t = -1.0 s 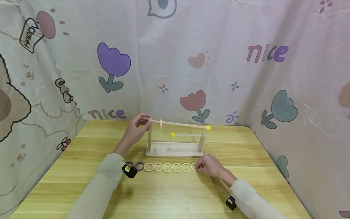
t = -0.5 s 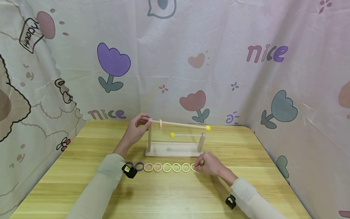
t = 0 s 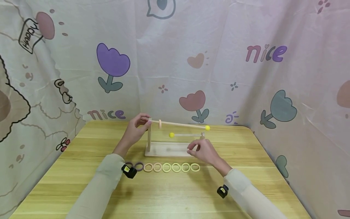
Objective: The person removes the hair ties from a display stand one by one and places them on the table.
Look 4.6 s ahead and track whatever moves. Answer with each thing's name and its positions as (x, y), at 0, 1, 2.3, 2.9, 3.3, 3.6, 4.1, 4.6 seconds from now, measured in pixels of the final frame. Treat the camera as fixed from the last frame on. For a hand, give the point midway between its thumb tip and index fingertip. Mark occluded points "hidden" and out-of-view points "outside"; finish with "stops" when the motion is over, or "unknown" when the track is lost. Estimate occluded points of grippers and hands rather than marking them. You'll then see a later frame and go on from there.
peach hair tie: (160, 123) (160, 123) (160, 124) (166, 124) (170, 125) (175, 125) (183, 126) (191, 127)
right hand: (184, 152) (165, 132) (157, 127) (162, 128) (167, 130) (173, 130) (182, 131) (190, 131)

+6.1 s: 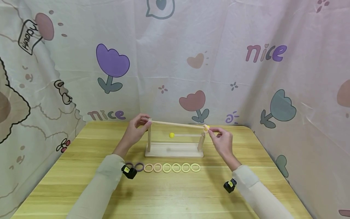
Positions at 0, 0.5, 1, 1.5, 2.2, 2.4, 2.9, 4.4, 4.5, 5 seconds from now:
peach hair tie: (206, 128) (208, 128) (210, 128) (212, 128) (211, 137) (209, 139) (206, 147) (205, 166) stops
right hand: (207, 131) (209, 130) (211, 130) (212, 130) (212, 140) (210, 142) (206, 150) (205, 170) stops

